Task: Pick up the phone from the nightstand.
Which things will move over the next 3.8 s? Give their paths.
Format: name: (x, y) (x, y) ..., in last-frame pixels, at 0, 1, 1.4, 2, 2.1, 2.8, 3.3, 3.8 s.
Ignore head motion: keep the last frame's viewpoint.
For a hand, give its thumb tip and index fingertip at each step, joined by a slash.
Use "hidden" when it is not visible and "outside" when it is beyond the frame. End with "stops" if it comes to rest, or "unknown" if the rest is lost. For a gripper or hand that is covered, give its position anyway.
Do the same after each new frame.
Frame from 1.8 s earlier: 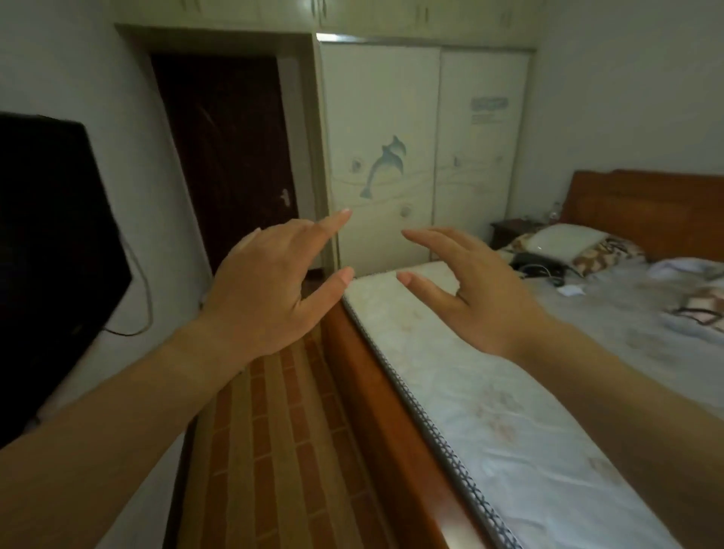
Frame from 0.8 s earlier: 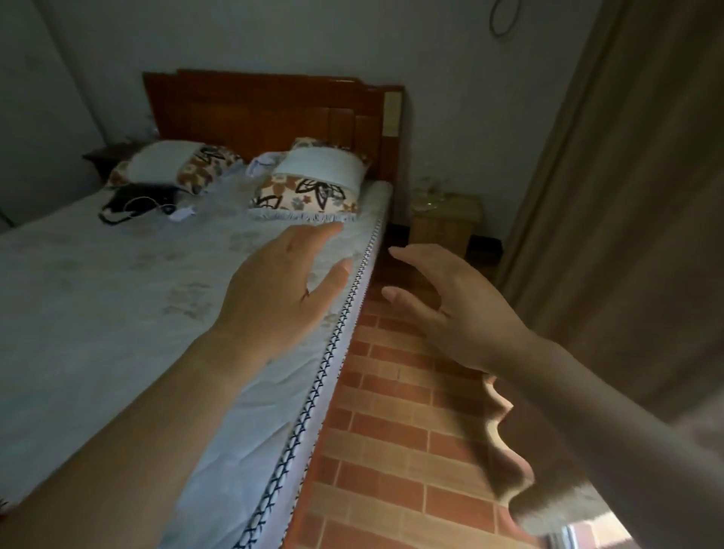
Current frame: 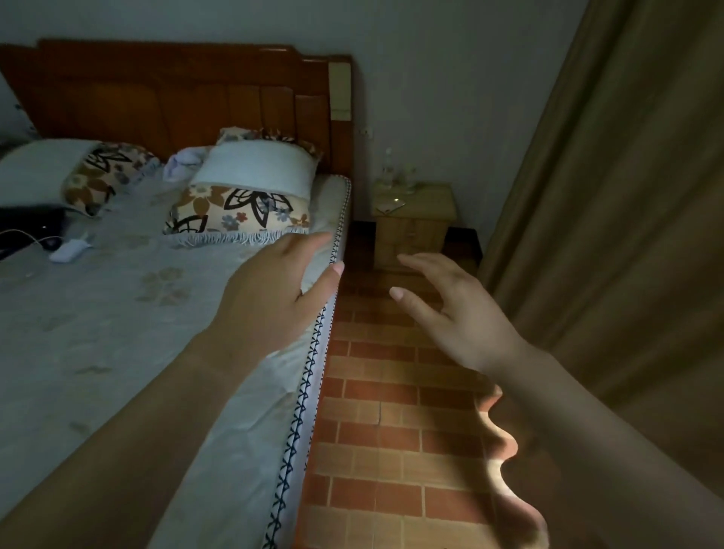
pink smartphone: (390, 205) (390, 205) (390, 205) (390, 205) (390, 205) (390, 204) (391, 202) (386, 163)
left hand: (339, 263)/(335, 230) (412, 128)/(405, 127) (391, 124)/(384, 126) (378, 185)/(372, 187) (377, 194)/(371, 195) (373, 201)/(368, 204) (373, 197)/(367, 199) (372, 157)/(364, 159)
right hand: (397, 289)/(400, 251) (432, 138)/(429, 135) (403, 136)/(401, 133) (387, 198)/(383, 192) (385, 207)/(380, 199) (386, 213)/(377, 205) (386, 208)/(379, 201) (385, 165)/(376, 161)

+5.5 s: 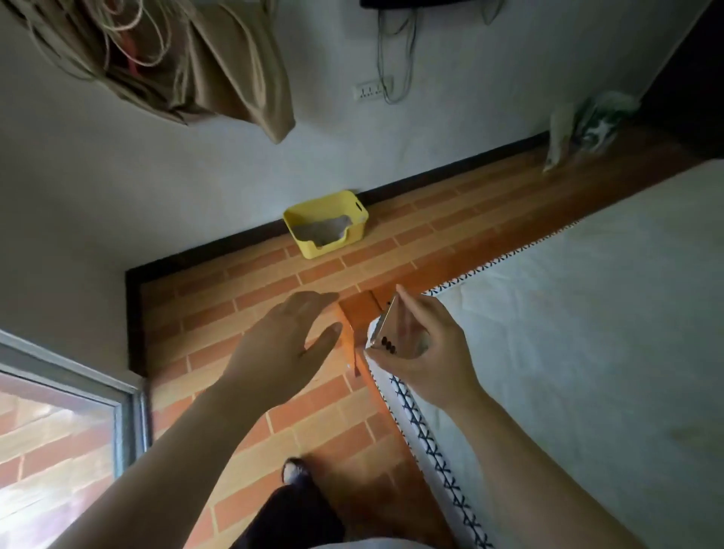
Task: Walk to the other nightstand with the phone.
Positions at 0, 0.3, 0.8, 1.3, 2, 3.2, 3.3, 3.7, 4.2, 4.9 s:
pink smartphone: (402, 331) (343, 179) (390, 96) (466, 37) (620, 9) outside outside outside outside outside
left hand: (338, 323)/(336, 289) (300, 168)/(308, 156) (367, 82)/(376, 81) (450, 27)/(460, 33) outside/(624, 3) outside outside outside outside outside
right hand: (364, 349)/(392, 280) (324, 201)/(357, 165) (375, 108)/(405, 92) (453, 43)/(483, 36) (605, 15)/(641, 2) outside outside outside outside outside

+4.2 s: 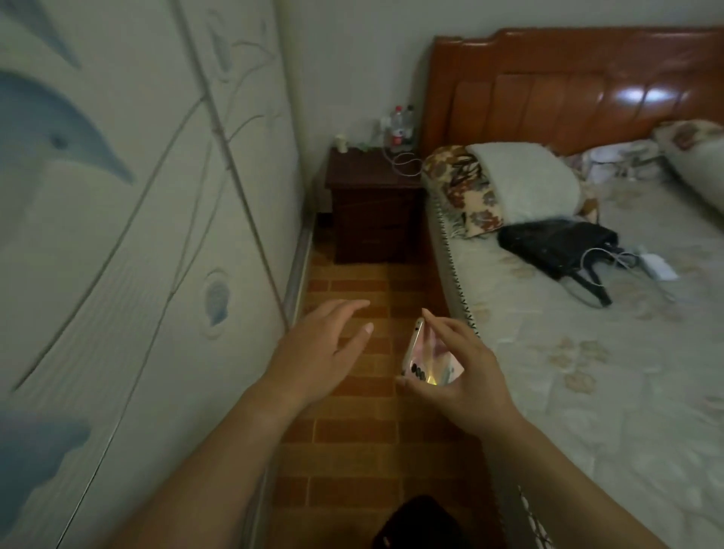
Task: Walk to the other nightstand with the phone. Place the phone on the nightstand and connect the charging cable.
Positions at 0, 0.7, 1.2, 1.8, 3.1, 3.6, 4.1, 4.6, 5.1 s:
pink smartphone: (433, 358) (437, 131) (420, 92) (393, 92) (372, 170) stops
left hand: (372, 326)/(373, 296) (410, 133)/(410, 128) (403, 93)/(405, 93) (376, 97)/(375, 97) (352, 172)/(351, 168) (370, 171)/(371, 163) (371, 172)/(370, 166) (370, 172)/(370, 167) (370, 166)/(371, 161)
right hand: (396, 381)/(420, 303) (421, 154)/(432, 122) (409, 109)/(419, 90) (385, 110)/(387, 94) (359, 176)/(362, 167) (382, 179)/(384, 167) (398, 153)/(400, 149) (394, 159)/(393, 156) (394, 155)/(394, 154)

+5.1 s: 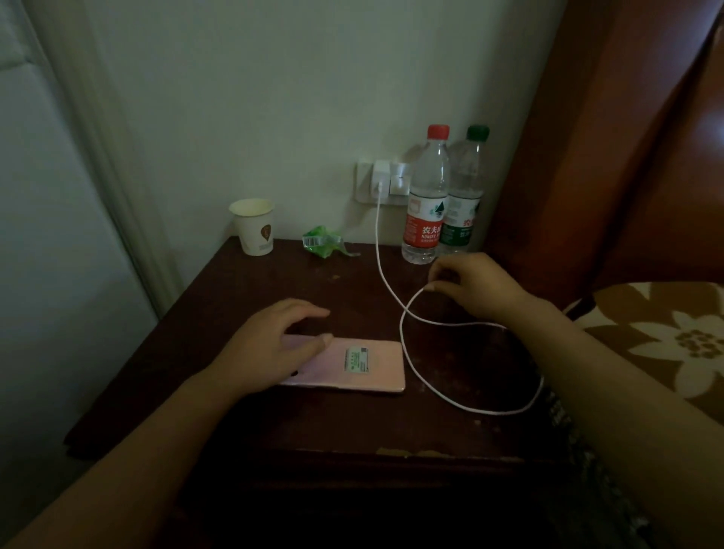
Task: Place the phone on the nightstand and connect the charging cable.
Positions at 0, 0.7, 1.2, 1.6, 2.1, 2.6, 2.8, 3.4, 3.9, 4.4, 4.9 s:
pink smartphone: (340, 363) (340, 363) (340, 363) (340, 363) (340, 363) (340, 363) (340, 363) (340, 363) (340, 363) (343, 362) (364, 284)
white charging cable: (443, 324) (438, 308) (364, 335) (367, 333) (345, 337) (348, 330) (354, 328) (383, 324) (482, 313) (494, 314) (518, 315)
left hand: (329, 337)/(334, 310) (408, 264)/(415, 264) (378, 281)/(383, 246) (397, 244)/(409, 248) (318, 273)/(329, 270) (378, 250)/(389, 262) (380, 274)/(391, 270) (392, 298)/(392, 256) (380, 344)/(390, 310) (386, 403)/(381, 327) (405, 325)/(388, 245)
right hand: (426, 288)/(427, 284) (454, 278)/(448, 264) (437, 263)/(431, 249) (443, 277)/(433, 263) (417, 297)/(411, 292) (426, 254)/(430, 229) (436, 256)/(431, 266) (486, 204)/(482, 205) (538, 170)/(529, 155) (503, 189)/(492, 162) (526, 193)/(507, 170)

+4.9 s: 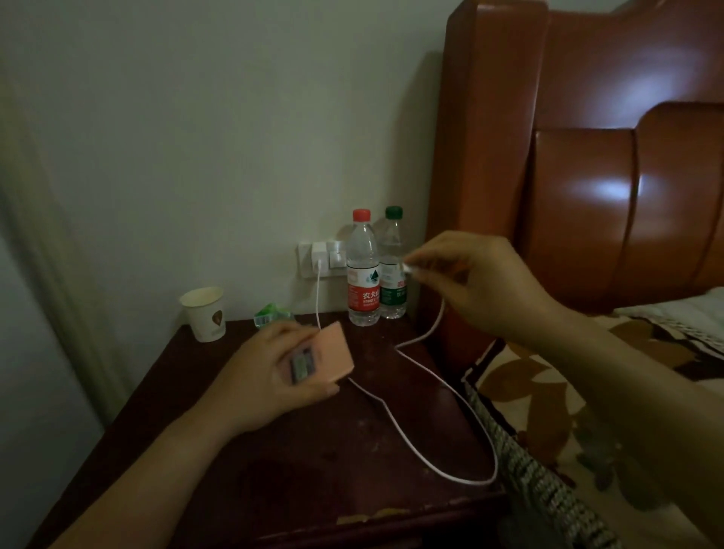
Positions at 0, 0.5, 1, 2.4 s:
pink smartphone: (299, 364) (356, 327) (371, 335) (231, 443)
white charging cable: (427, 369) (440, 370) (451, 376) (394, 373)
left hand: (341, 393)/(325, 321) (393, 364)/(376, 280) (402, 374)/(385, 290) (285, 460)/(277, 391)
right hand: (416, 272)/(400, 257) (426, 317)/(410, 300) (430, 326)/(413, 311) (321, 422)/(316, 393)

